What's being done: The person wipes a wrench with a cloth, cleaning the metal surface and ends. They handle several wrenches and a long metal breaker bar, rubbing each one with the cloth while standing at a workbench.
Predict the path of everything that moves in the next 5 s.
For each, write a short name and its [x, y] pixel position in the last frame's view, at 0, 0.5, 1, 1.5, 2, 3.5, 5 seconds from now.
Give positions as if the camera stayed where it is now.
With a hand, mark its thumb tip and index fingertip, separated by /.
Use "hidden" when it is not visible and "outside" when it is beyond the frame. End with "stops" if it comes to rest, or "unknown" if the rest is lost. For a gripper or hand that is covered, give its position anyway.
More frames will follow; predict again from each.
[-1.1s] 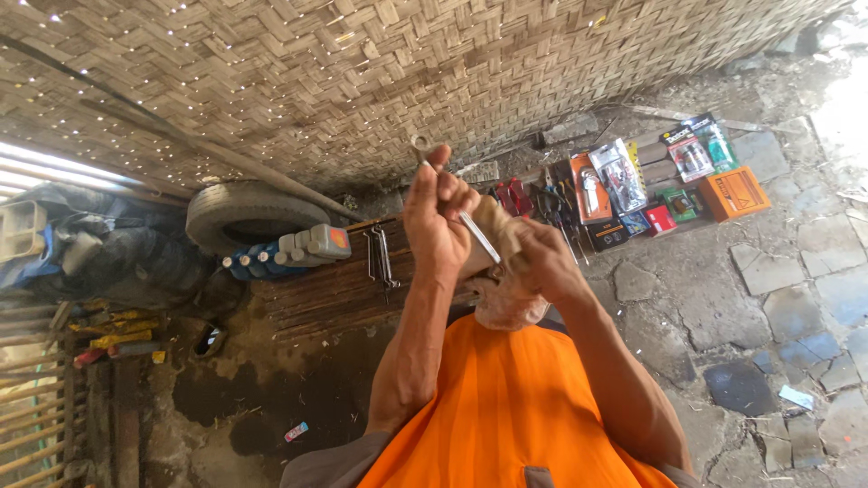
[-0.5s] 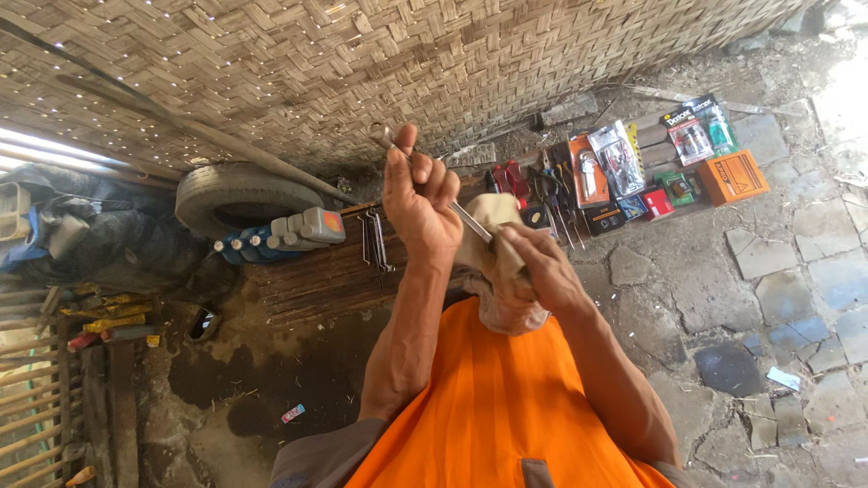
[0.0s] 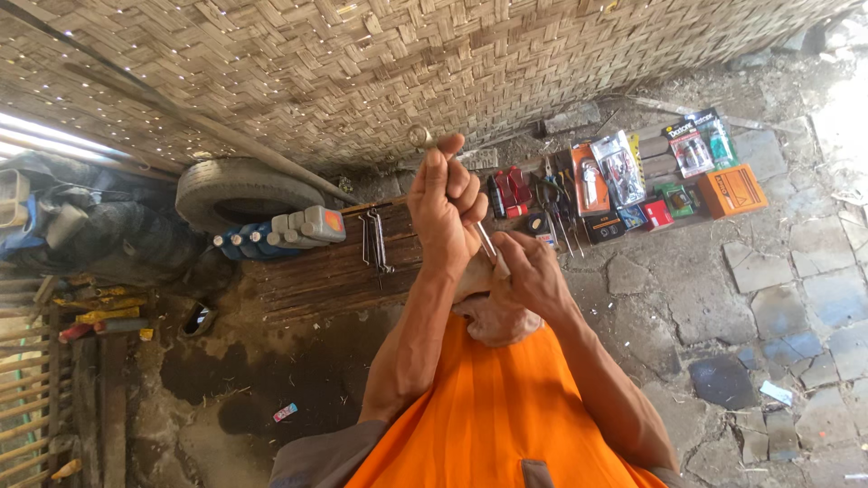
silver offset ring wrench: [465, 209] [491, 214] [518, 220] [519, 229] [498, 224] [466, 249] [463, 260]
beige cloth rag: [496, 291] [532, 218] [514, 205] [520, 205] [568, 212] [532, 237] [524, 259]
left hand: [429, 156]/[457, 139] [473, 190]/[495, 186] [520, 229]/[525, 208] [515, 239]/[524, 226] [499, 227]/[511, 245] [455, 228]/[482, 236] [444, 246]/[473, 234]
right hand: [503, 236]/[494, 251] [575, 199]/[560, 181] [544, 187]/[551, 177] [537, 200]/[567, 178] [633, 181]/[605, 172] [579, 182]/[550, 177] [554, 203]/[525, 204]

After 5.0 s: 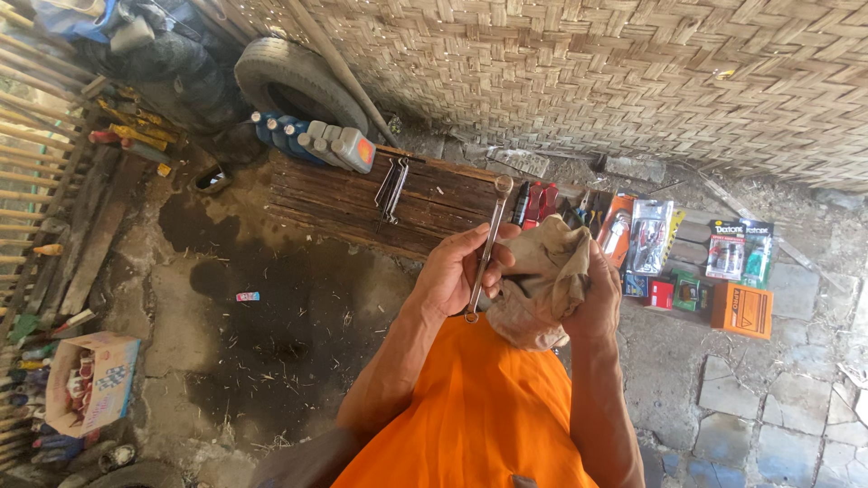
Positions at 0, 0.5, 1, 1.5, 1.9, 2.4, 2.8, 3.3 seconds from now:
silver offset ring wrench: [487, 249] [477, 257] [394, 236] [367, 224] [367, 216] [368, 209] [370, 197] [394, 175]
beige cloth rag: [540, 281] [540, 283] [506, 270] [482, 257] [464, 251] [455, 215] [441, 206] [436, 195]
left hand: [478, 226]/[510, 232] [476, 237]/[496, 238] [386, 221]/[401, 213] [371, 221]/[371, 202] [369, 217]/[368, 208] [368, 217]/[366, 207] [370, 201]/[367, 192] [394, 178]/[393, 172]
right hand: [600, 246]/[571, 232] [610, 258]/[587, 236] [571, 245]/[551, 219] [552, 246]/[533, 222] [527, 237]/[510, 217] [503, 195]/[487, 180] [485, 194]/[475, 185] [462, 189]/[456, 191]

